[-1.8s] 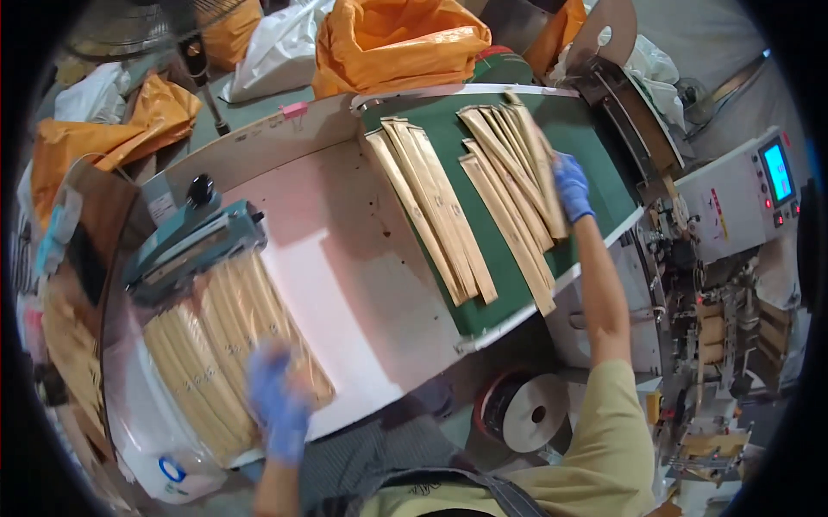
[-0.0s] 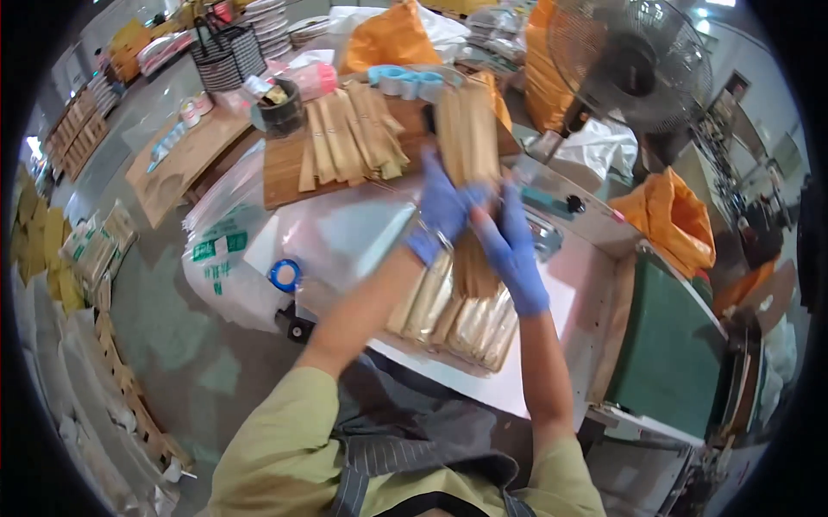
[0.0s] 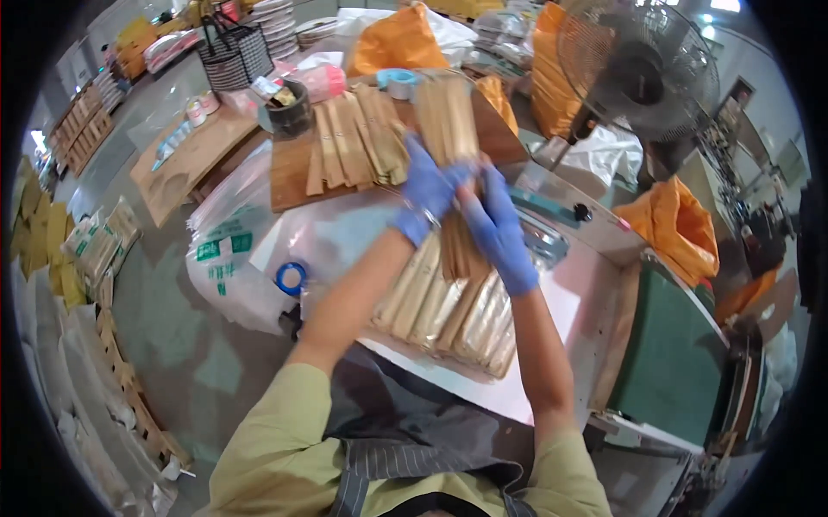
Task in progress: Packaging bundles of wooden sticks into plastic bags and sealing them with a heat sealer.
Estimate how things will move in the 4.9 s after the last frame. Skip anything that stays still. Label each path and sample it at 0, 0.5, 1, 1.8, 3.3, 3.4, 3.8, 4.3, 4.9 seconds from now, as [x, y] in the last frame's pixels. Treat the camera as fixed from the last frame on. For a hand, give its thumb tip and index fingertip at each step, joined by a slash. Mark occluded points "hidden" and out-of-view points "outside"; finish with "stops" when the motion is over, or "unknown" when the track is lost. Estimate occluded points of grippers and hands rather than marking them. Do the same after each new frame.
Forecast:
bunch of paper-wrapped sticks: [452, 162] [347, 139] stops
large plastic bag with green print: [237, 246] [237, 246] [237, 246] [238, 260] [237, 246] [243, 247] [233, 255] [241, 247] [227, 323]
left hand: [475, 162]/[446, 141] [362, 180]/[350, 164] [315, 303]/[310, 297] [272, 287]/[254, 278] [289, 274]/[286, 275] [290, 272]/[287, 272] [279, 285]/[284, 284] [237, 277]/[240, 280] [232, 368]/[233, 365]
right hand: [470, 197]/[479, 172] [434, 185]/[434, 161] [420, 308]/[419, 296] [317, 304]/[305, 283] [299, 297]/[294, 267] [305, 296]/[304, 262] [410, 189]/[418, 171] [354, 272]/[349, 246] [283, 354]/[292, 337]

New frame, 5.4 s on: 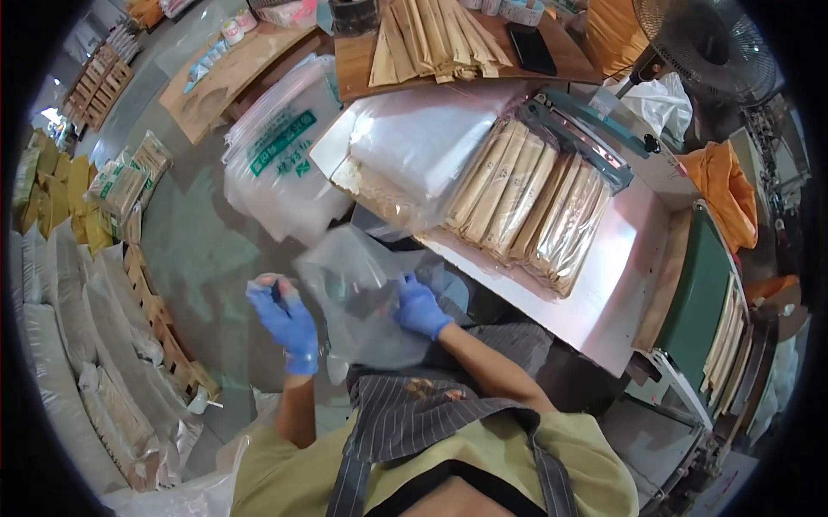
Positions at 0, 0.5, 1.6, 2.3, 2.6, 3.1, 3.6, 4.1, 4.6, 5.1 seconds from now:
large plastic bag with green print: [362, 297] [367, 304] [273, 299] [302, 298] [332, 286] [304, 255] [351, 184] [294, 221] stops
pair of bagged stick bundles: [530, 204] [530, 204] [533, 257] [291, 238] [304, 262] [292, 210] [269, 165] hidden hidden hidden
bunch of paper-wrapped sticks: [727, 346] [727, 346] [727, 346] [727, 346] [727, 346] [727, 346] [727, 346] [731, 296] [687, 306] [666, 260]
left hand: [291, 282]/[282, 271] [341, 276]/[346, 263] [220, 280]/[216, 287] [251, 286]/[258, 243] [259, 244]/[265, 222] [401, 325]/[393, 284] [431, 332]/[438, 327] [524, 265]/[525, 253] [616, 281]/[616, 244] [644, 223]/[622, 206]
right hand: [379, 302]/[387, 268] [553, 239]/[575, 237] [571, 268]/[567, 268] [327, 269]/[325, 242] [342, 291]/[340, 262] [480, 336]/[476, 319] [453, 334]/[441, 323] [666, 242]/[678, 233] [726, 353]/[721, 362] [658, 241]/[665, 246]

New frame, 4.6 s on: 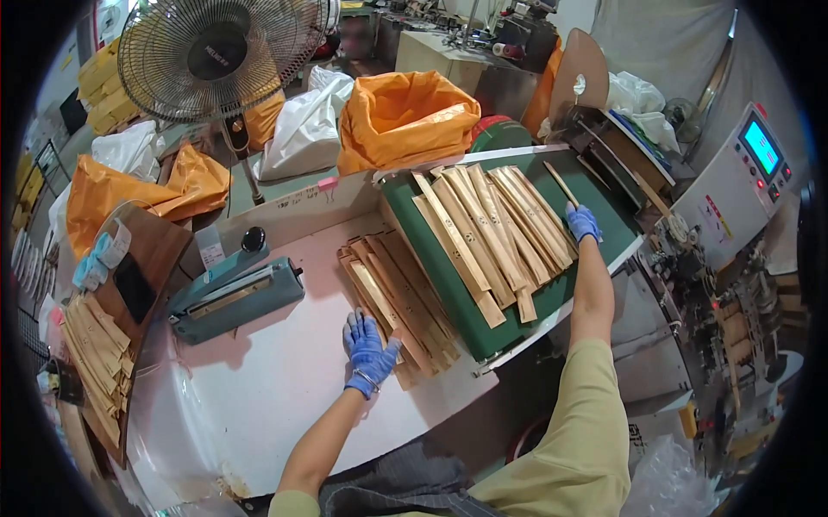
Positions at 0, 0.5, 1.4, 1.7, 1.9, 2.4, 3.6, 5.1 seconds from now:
bunch of paper-wrapped sticks: [492, 233] [375, 320] [281, 402] [255, 452] outside outside [323, 516] [269, 478]
small clear plastic bag: hidden hidden hidden hidden hidden [192, 445] [227, 457] [282, 466]
left hand: [399, 333]/[364, 310] [353, 276]/[335, 274] [324, 437]/[276, 344] [311, 462]/[267, 378] [280, 466]/[297, 423] [229, 490]/[222, 490] [213, 486]/[218, 486] [238, 475]/[225, 453]
right hand: [571, 203]/[578, 209] [379, 274]/[396, 258] [338, 443]/[324, 335] [310, 467]/[266, 395] [275, 456]/[247, 411] [266, 460]/[268, 461] [272, 455]/[274, 457] [353, 472]/[333, 461]

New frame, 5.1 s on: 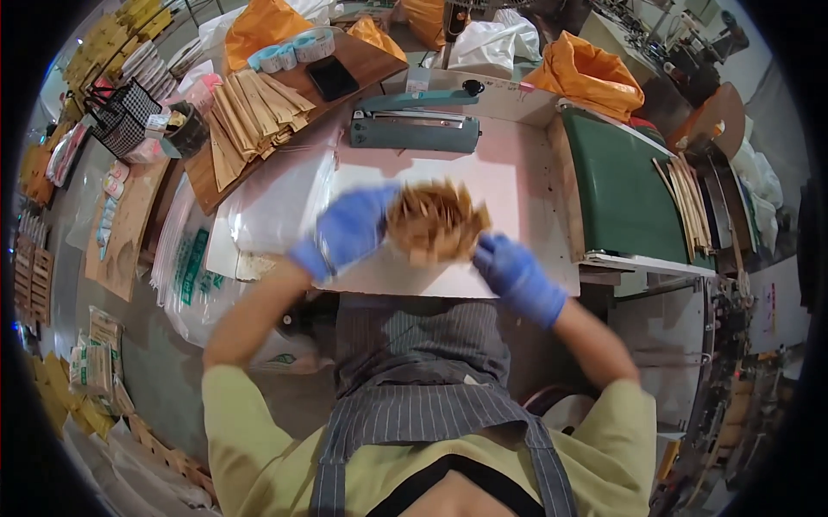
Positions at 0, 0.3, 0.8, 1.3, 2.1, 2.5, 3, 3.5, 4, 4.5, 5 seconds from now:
blue tape roll: hidden hidden hidden hidden [354, 154] [191, 267] [134, 171] stops
bunch of paper-wrapped sticks: [436, 222] [448, 191] [472, 217] [422, 193] [417, 205] [417, 205] [417, 205] [403, 194] stops
small clear plastic bag: [433, 233] [448, 187] [470, 202] [422, 186] [417, 198] [417, 198] [417, 198] [401, 188] stops
bunch of paper-wrapped sticks: [686, 204] [686, 204] [686, 204] [686, 204] [686, 204] [686, 204] [686, 204] [686, 204] [686, 204] [686, 204] [607, 197]
small clear plastic bag: hidden hidden hidden hidden hidden hidden hidden [277, 207] [324, 190] [339, 197] [328, 194]
left hand: [394, 219]/[404, 192] [397, 156]/[391, 154] [482, 187]/[466, 165] [406, 152]/[398, 150] [364, 161]/[355, 153] [197, 257]/[177, 255] [181, 201]/[160, 203] [276, 239]/[273, 240] [342, 213]/[338, 213] [311, 210]/[305, 193] [487, 211]/[486, 183]
right hand: [483, 268]/[477, 249] [505, 170]/[514, 162] [481, 83]/[486, 82] [482, 105]/[480, 104] [503, 175]/[509, 163] [481, 193]/[491, 176] [480, 202]/[489, 190] [420, 229]/[434, 202] [356, 224]/[363, 221] [380, 210]/[387, 203] [687, 213]/[691, 221]

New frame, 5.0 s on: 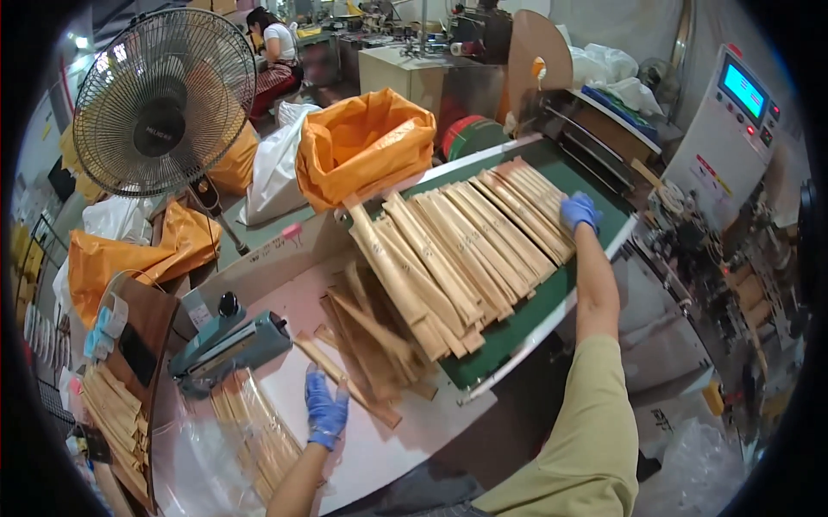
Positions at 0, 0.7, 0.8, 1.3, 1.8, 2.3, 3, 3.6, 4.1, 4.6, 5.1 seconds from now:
bunch of paper-wrapped sticks: [256, 433] [256, 433] [256, 433] [256, 433] [256, 433] [256, 433] [256, 433] [256, 433] [256, 433] [256, 433] [246, 465]
small clear plastic bag: [254, 427] [254, 427] [254, 427] [254, 427] [254, 427] [254, 427] [254, 427] [254, 427] [254, 427] [254, 427] [242, 457]
bunch of paper-wrapped sticks: [459, 252] [348, 360] [328, 379] [279, 412] [353, 506] outside [318, 436] [285, 457] [290, 469] [332, 399] [268, 420]
small clear plastic bag: [207, 459] [207, 459] [207, 459] [207, 459] [207, 459] [241, 469] [321, 423] [304, 423] [306, 440] [335, 382] [272, 411]
teal heat sealer: [230, 349] [230, 349] [230, 349] [230, 349] [230, 349] [230, 349] [230, 349] [230, 349] [230, 349] [214, 357] [234, 347]
left hand: [341, 388]/[318, 364] [313, 328]/[294, 332] [315, 360]/[313, 355] [305, 468]/[239, 369] [316, 478]/[342, 444] [274, 497]/[259, 485] [291, 453]/[279, 435] [296, 495]/[250, 451] [272, 445]/[269, 435] [301, 364]/[297, 353] [239, 410]/[213, 397]
right hand: [556, 191]/[566, 192] [352, 312]/[373, 299] [328, 351]/[329, 349] [312, 458]/[287, 357] [299, 466]/[279, 428] [267, 493]/[254, 480] [359, 455]/[346, 435] [321, 395]/[321, 395] [317, 452]/[302, 444] [212, 301]/[213, 292] [259, 294]/[257, 292]

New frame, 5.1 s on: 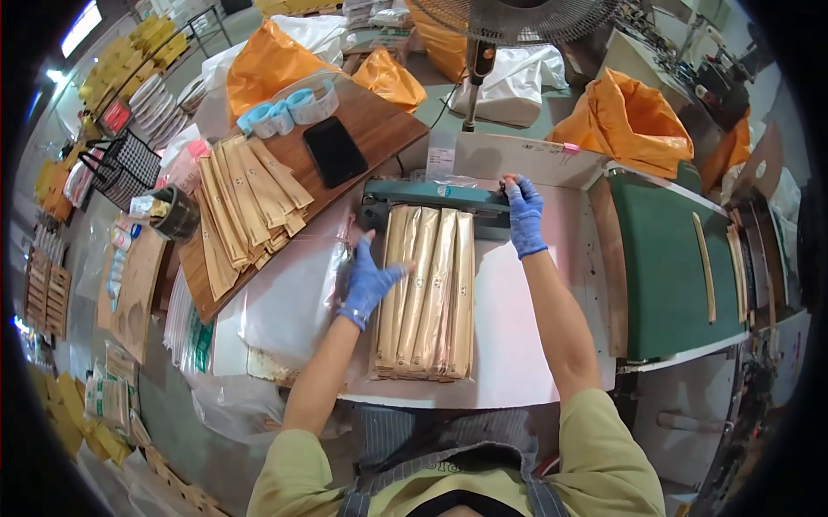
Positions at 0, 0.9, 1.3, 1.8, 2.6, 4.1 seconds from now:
large plastic bag with green print: [239, 407] [265, 420] [266, 443] [271, 459] [287, 460] [272, 449]
bunch of paper-wrapped sticks: [388, 340] [309, 418] [217, 454] [204, 467] [283, 469] hidden
small clear plastic bag: [388, 333] [307, 408] [210, 451] [194, 461] [282, 469] hidden
bunch of paper-wrapped sticks: [426, 292] [333, 360] [225, 439] [209, 450] [295, 456] hidden
small clear plastic bag: [426, 284] [336, 337] [222, 430] [205, 437] [299, 454] hidden
small clear plastic bag: hidden [258, 345] [258, 345] [258, 345] [258, 345] [324, 288]
left hand: [413, 267]/[379, 239] [218, 385]/[215, 384] [239, 434]/[233, 416] [218, 439]/[216, 422] [257, 474]/[242, 453] [344, 322]/[340, 319]
right hand: [508, 179]/[505, 176] [381, 425]/[389, 365] [251, 447]/[235, 416] [250, 457]/[224, 430] [354, 455]/[326, 425] [352, 328]/[358, 328]

